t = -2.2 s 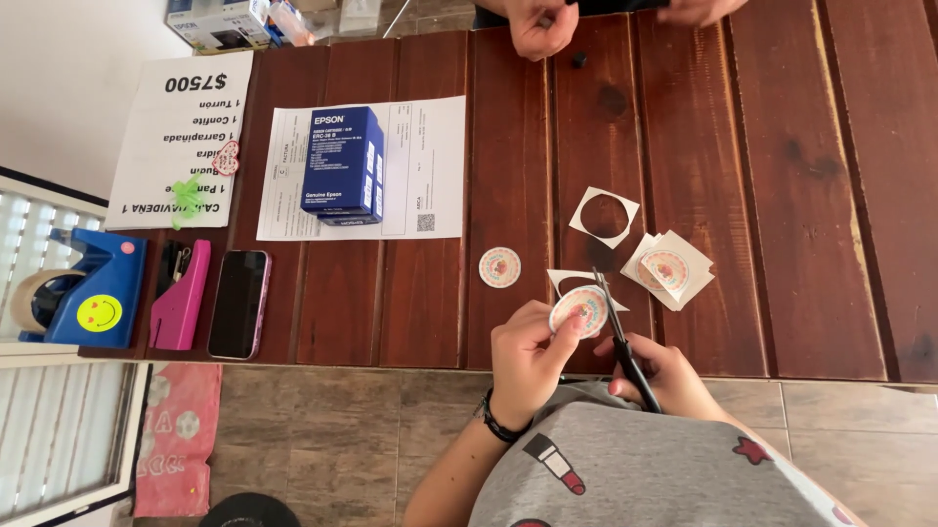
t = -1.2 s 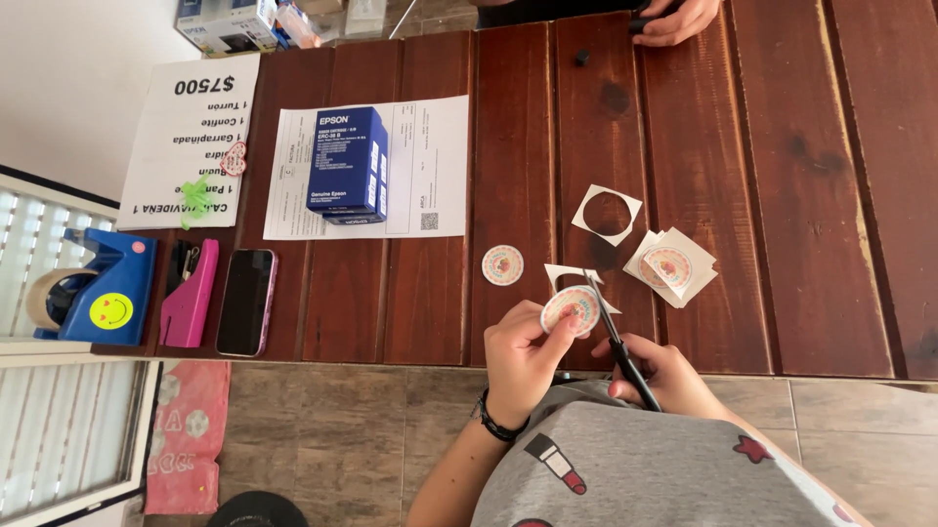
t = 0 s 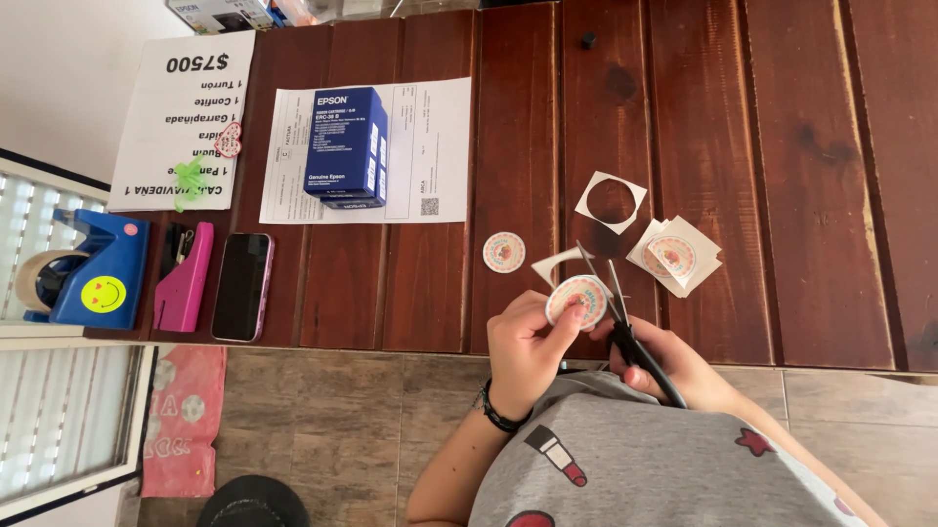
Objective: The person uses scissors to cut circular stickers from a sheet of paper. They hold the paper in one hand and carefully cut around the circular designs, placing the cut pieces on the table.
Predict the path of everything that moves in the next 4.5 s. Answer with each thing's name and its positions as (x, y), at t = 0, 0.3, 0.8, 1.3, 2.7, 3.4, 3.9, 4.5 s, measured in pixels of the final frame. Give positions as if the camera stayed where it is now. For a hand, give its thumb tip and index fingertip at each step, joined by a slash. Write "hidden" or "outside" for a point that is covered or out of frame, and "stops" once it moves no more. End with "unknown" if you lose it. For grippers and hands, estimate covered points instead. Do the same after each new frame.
black-handled scissors: (621, 326) (623, 326) (622, 315) (624, 315) (633, 316) (634, 314) (624, 299) (660, 245)
round printed sticker: (577, 302) (587, 304) (591, 306) (589, 305) (586, 307) (573, 304) (560, 289) (570, 256)
white paper offcut with round hole: (564, 268) (571, 287) (579, 273) (583, 271) (579, 285) (583, 286) (561, 270) (572, 249)
left hand: (580, 307)/(574, 324) (586, 307)/(577, 329) (590, 308)/(574, 336) (586, 307)/(567, 339) (589, 310)/(583, 337) (576, 307)/(575, 336) (562, 296)/(563, 318) (572, 261)/(567, 287)
right hand: (625, 375)/(595, 344) (623, 371)/(594, 345) (610, 367)/(611, 358) (614, 363)/(618, 350) (633, 366)/(640, 351) (645, 360)/(616, 330) (634, 342)/(613, 321) (653, 289)/(641, 266)

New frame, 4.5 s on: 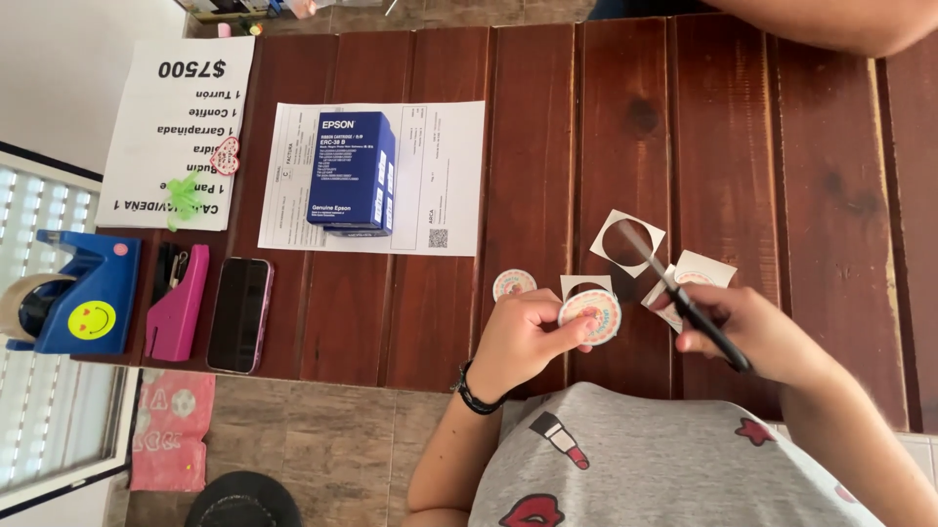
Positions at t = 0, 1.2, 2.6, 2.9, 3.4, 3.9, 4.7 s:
black-handled scissors: (680, 297) (794, 365) (732, 355) (664, 396) (670, 381) (671, 378) (681, 380)
round printed sticker: (591, 316) (511, 305) stops
square paper with round sticker design: (695, 280) (692, 282) (601, 330) (592, 328) (621, 346) (627, 346) (630, 348)
left hand: (592, 321)/(585, 346) (661, 332)/(674, 305) (618, 344)/(592, 378) (603, 344)/(562, 389) (633, 363)/(604, 396) (641, 365)/(605, 400) (644, 363)/(613, 395)
right hand: (671, 345)/(658, 316) (767, 400)/(754, 376) (684, 387)/(698, 341) (658, 447)/(633, 378) (665, 442)/(656, 418) (665, 434)/(664, 417) (669, 436)/(666, 412)

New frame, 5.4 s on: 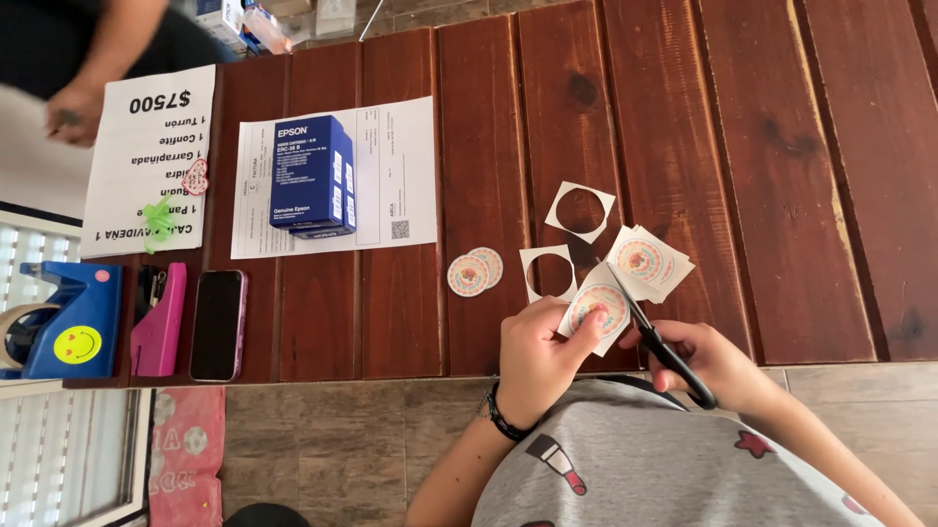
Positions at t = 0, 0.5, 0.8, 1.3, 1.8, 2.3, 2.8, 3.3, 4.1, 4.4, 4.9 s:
black-handled scissors: (645, 328) (651, 331) (658, 336) (663, 333) (665, 331) (631, 321) (647, 319) (650, 326) (650, 333) (650, 333) (656, 338)
square paper with round sticker design: (599, 310) (600, 313) (598, 316) (598, 319) (594, 320) (584, 281) (613, 305) (615, 317) (615, 327) (612, 327) (619, 334)
left hand: (600, 312)/(577, 340) (598, 316)/(559, 347) (598, 318)/(561, 348) (596, 320)/(550, 346) (593, 320)/(550, 345) (590, 287)/(576, 318) (615, 309)/(594, 345) (620, 324)/(595, 357) (615, 337)/(609, 357) (610, 337)/(596, 362) (616, 343)/(611, 351)
right hand: (649, 388)/(640, 366) (661, 384)/(635, 354) (661, 383)/(640, 354) (677, 379)/(651, 357) (673, 374)/(657, 355) (623, 375)/(611, 343) (633, 371)/(631, 347) (634, 372)/(643, 357) (638, 385)/(646, 366) (641, 388)/(652, 370) (657, 398)/(647, 371)

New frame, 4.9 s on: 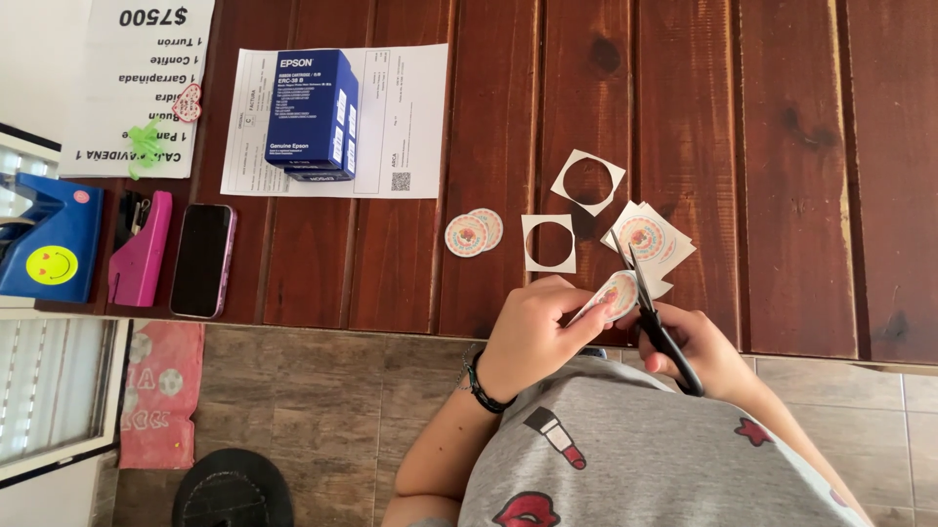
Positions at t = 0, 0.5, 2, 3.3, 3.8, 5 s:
black-handled scissors: (646, 309) (652, 313) (652, 328) (663, 327) (630, 301) (616, 310)
square paper with round sticker design: (613, 297) (616, 299) (598, 302) (601, 301) (592, 241) (585, 280)
left hand: (609, 306)/(602, 314) (608, 307)/(606, 321) (584, 287)/(559, 331) (593, 285)/(548, 320) (586, 280)/(576, 268) (594, 299)/(588, 280)
right hand: (641, 365)/(633, 341) (647, 368)/(631, 335) (654, 384)/(631, 349) (666, 366)/(649, 348) (604, 347)/(609, 310) (589, 361)/(585, 338)

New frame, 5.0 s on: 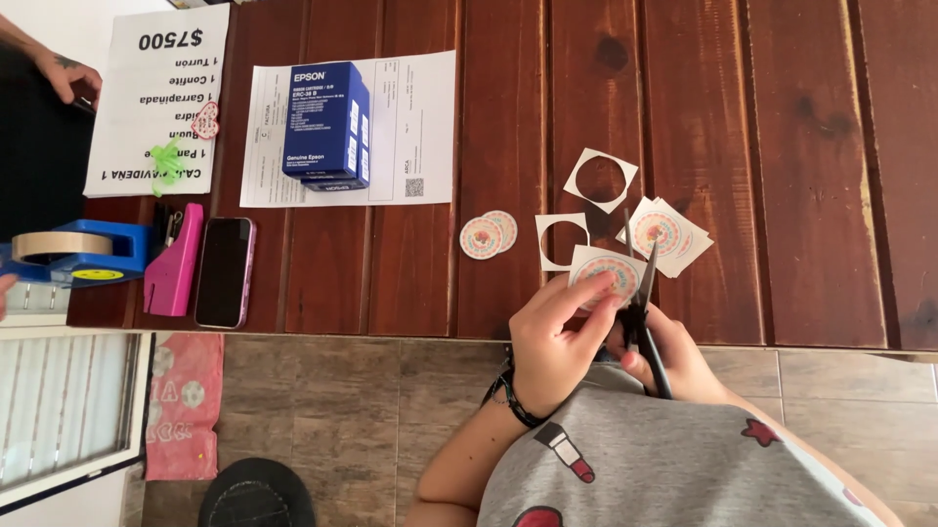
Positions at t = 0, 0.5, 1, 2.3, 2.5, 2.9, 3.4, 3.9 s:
black-handled scissors: (638, 307) (641, 305) (641, 304) (654, 310) (657, 312) (663, 314) (670, 316) (676, 316)
square paper with round sticker design: (607, 278) (610, 281) (605, 280) (606, 286) (606, 289) (609, 294) stops
left hand: (617, 296)/(610, 278) (620, 299)/(615, 282) (612, 299)/(610, 279) (611, 305)/(615, 287) (608, 308)/(613, 291) (610, 313)/(618, 296) stops
right hand: (613, 359)/(607, 336) (613, 347)/(619, 333) (613, 343)/(626, 334) (661, 359)/(636, 331) (666, 360)/(641, 336) (672, 364)/(651, 342) (685, 361)/(664, 344) (683, 362)/(705, 345)

